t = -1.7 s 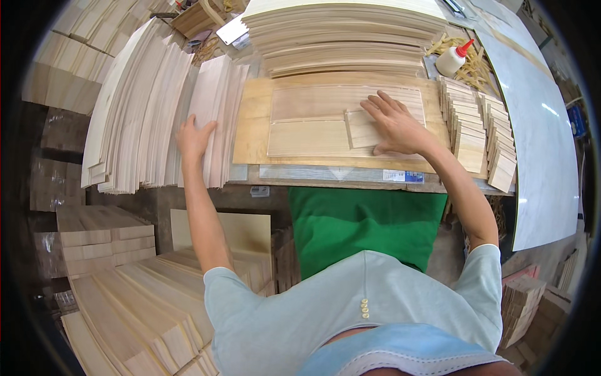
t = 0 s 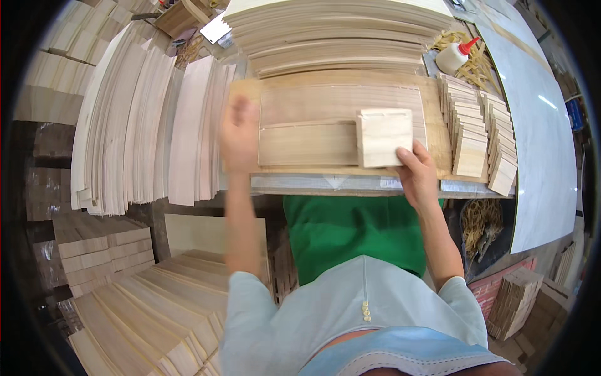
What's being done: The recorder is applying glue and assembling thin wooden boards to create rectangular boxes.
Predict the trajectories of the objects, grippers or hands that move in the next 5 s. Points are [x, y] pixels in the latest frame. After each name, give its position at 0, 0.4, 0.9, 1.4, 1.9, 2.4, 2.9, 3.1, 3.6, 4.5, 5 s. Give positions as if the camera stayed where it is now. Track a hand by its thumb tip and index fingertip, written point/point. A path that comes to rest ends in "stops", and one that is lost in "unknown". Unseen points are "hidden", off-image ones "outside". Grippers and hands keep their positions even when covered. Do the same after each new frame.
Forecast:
small square wooden end piece: [385, 137] [408, 163] [412, 156] [412, 155] [411, 153] [406, 157] [407, 179] [409, 179] [442, 182] [463, 163] [441, 140]
thin pinkish plywood panel: [189, 127] hidden hidden hidden hidden hidden [186, 110] [169, 104] [264, 96] [355, 114] [352, 115]
left hand: [270, 111]/[260, 102] [208, 42]/[194, 45] [206, 40]/[199, 44] [210, 40]/[195, 43] [211, 42]/[195, 42] [195, 53]/[182, 48] [196, 131]/[175, 120] [177, 123]/[167, 122] [210, 137]/[209, 128] [339, 114]/[339, 106] [336, 116]/[338, 109]
right hand: [398, 147]/[392, 137] [423, 176]/[420, 162] [429, 168]/[426, 157] unknown

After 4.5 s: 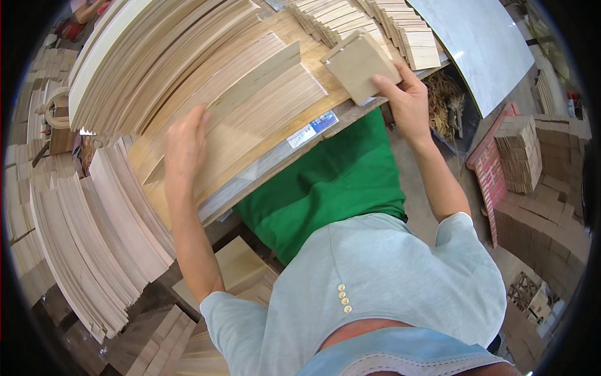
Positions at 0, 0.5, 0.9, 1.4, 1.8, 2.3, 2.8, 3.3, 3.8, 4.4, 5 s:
small square wooden end piece: [361, 66] [322, 60] [316, 62] [316, 60] [311, 66] [311, 66] [311, 66] [313, 65] [317, 65] [311, 66] [311, 66]
thin pinkish plywood panel: [230, 99] [230, 101] [229, 101] [225, 99] [219, 105] stops
small square wooden end piece: [366, 53] [366, 53] [366, 53] [366, 53] [373, 54] [371, 75] [147, 224] [157, 199] [161, 193] [170, 202] [170, 202]
long grooved wooden side board: [228, 80] [228, 80] [228, 80] [228, 80] [228, 80] [228, 80] [228, 80] [228, 80] [228, 80] [222, 84] [182, 49]
left hand: [206, 115]/[204, 107] [206, 119]/[205, 110] [206, 118]/[204, 109] [206, 116]/[205, 107] [211, 121]/[197, 95] [334, 149]/[307, 115] [160, 227]/[157, 226] [167, 206]/[167, 205] [177, 201]/[171, 200] [191, 122]/[184, 99] [124, 119]/[116, 106]
right hand: [375, 76]/[373, 64] [332, 68]/[336, 52] [319, 80]/[326, 58] [319, 79]/[323, 61] [358, 67]/[387, 31] [352, 113]/[385, 54] [343, 74]/[347, 37] [332, 76]/[330, 52] [333, 79]/[332, 52] [367, 73]/[365, 50] [374, 93]/[367, 69]

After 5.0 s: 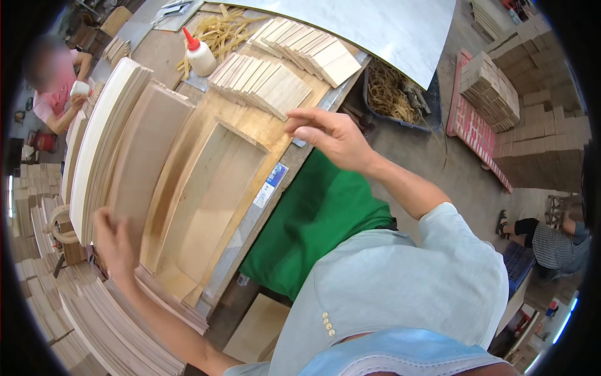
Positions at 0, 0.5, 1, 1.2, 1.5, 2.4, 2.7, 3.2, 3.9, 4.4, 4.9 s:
small square wooden end piece: [242, 138] [242, 138] [242, 138] [242, 138] [242, 138] hidden hidden hidden [252, 133] [256, 137] [260, 141]
long grooved wooden side board: [216, 204] [216, 204] [216, 204] [216, 204] [216, 204] [216, 204] [216, 204] [216, 204] [216, 204] [226, 207] [236, 211]
long grooved wooden side board: [143, 160] [140, 264] [179, 225] [206, 220] [191, 197] [205, 191] [203, 199] [199, 218] [200, 192] [207, 200] [206, 201]
left hand: [122, 229]/[112, 221] [146, 268]/[132, 248] [201, 294]/[145, 276] [213, 278]/[172, 231] [194, 270]/[157, 232] [203, 256]/[168, 215] [206, 252]/[171, 216] [197, 307]/[151, 285] [195, 285]/[163, 247] [161, 302]/[166, 283] [160, 293]/[167, 282]
right hand: [294, 138]/[283, 118] [240, 290]/[185, 253] [261, 190]/[196, 163] [269, 176]/[196, 172] [268, 134]/[209, 95] [270, 144]/[216, 118] [267, 151]/[216, 120] unknown

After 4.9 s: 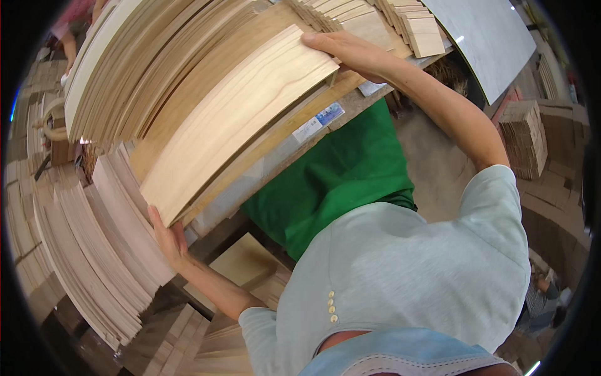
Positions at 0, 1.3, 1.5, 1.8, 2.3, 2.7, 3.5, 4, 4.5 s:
small square wooden end piece: [332, 71] [313, 34] [308, 34] stops
long grooved wooden side board: [263, 137] [214, 90] [207, 88] stops
long grooved wooden side board: [237, 115] [249, 133] stops
tan rubber band: hidden hidden hidden outside outside [253, 108] [208, 110] [239, 131] [243, 127]
left hand: [147, 209]/[157, 196] [186, 209]/[143, 181] [169, 226]/[133, 197] [158, 242]/[138, 220] [166, 243]/[152, 229] [218, 141]/[169, 112] [150, 196]/[140, 179] [139, 170]/[143, 168] [140, 167]/[147, 162]
right hand: [304, 42]/[300, 53] [342, 64]/[301, 11] outside outside outside [242, 62]/[240, 70] [311, 22]/[302, 8] [301, 4]/[300, 13] [305, 10]/[295, 13]

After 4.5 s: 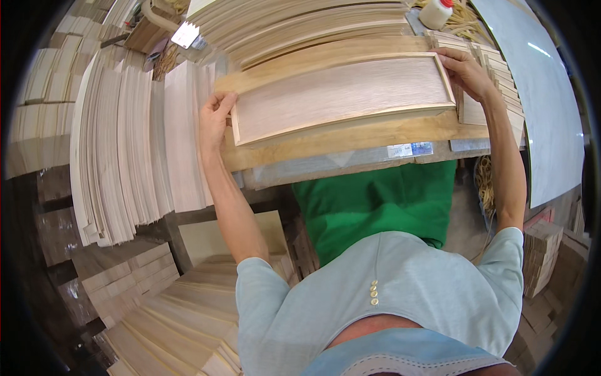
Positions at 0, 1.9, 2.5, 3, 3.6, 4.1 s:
small square wooden end piece: [445, 80] [432, 86] [442, 80] [457, 117] [445, 90] [443, 86]
thin pinkish plywood panel: [338, 95] [326, 97] [338, 94] [356, 155] [352, 109] [343, 106]
small square wooden end piece: [234, 122] [247, 124] [231, 125] [237, 127] [244, 129] [244, 128]
long grooved wooden side board: [332, 62] [328, 68] [332, 64] [348, 118] [359, 131] [349, 128]
long grooved wooden side board: [344, 118] [321, 124] [342, 119] [341, 100] [339, 77] [336, 77]
tan rubber band: [344, 118] hidden [343, 121] [356, 133] hidden hidden
left hand: [225, 95]/[231, 95] [432, 108]/[433, 59] [224, 118]/[226, 110] [213, 160]/[223, 143] [259, 160]/[231, 100] [205, 152]/[193, 135]
right hand: [437, 56]/[427, 53] [423, 58]/[413, 53] [449, 79]/[438, 83] [464, 101]/[440, 103] [438, 125]/[441, 60] [468, 33]/[466, 26]

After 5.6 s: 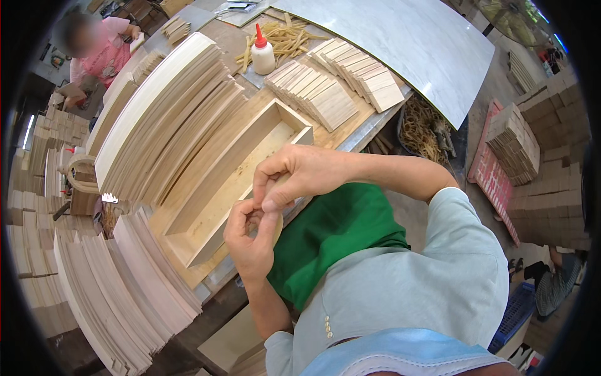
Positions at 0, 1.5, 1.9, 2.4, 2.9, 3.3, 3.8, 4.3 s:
thin pinkish plywood panel: [233, 188] [233, 188] [233, 188] [233, 188] [242, 188] [249, 182] [262, 167] [236, 190]
long grooved wooden side board: [221, 228] [221, 228] [221, 228] [221, 228] [231, 205] [242, 190] [267, 172] [259, 192]
long grooved wooden side board: [218, 167] [218, 167] [218, 167] [218, 167] [224, 171] [227, 166] [236, 158] [217, 167]
tan rubber band: [268, 202] [248, 195] [229, 190] [251, 202] [256, 202] [260, 199] [281, 178] [249, 205]
left hand: [269, 208]/[261, 201] [181, 282]/[167, 268] [172, 250]/[163, 236] [163, 234]/[167, 230] [162, 236]/[167, 232] [161, 233]/[167, 234] [256, 171]/[232, 169] [311, 128]/[295, 131]
right hand: [267, 208]/[265, 205] [313, 116]/[300, 108] [298, 100]/[288, 89] [286, 89]/[283, 95] [285, 93]/[282, 96] [276, 99]/[283, 103] [279, 99]/[282, 103] [268, 102]/[276, 108]

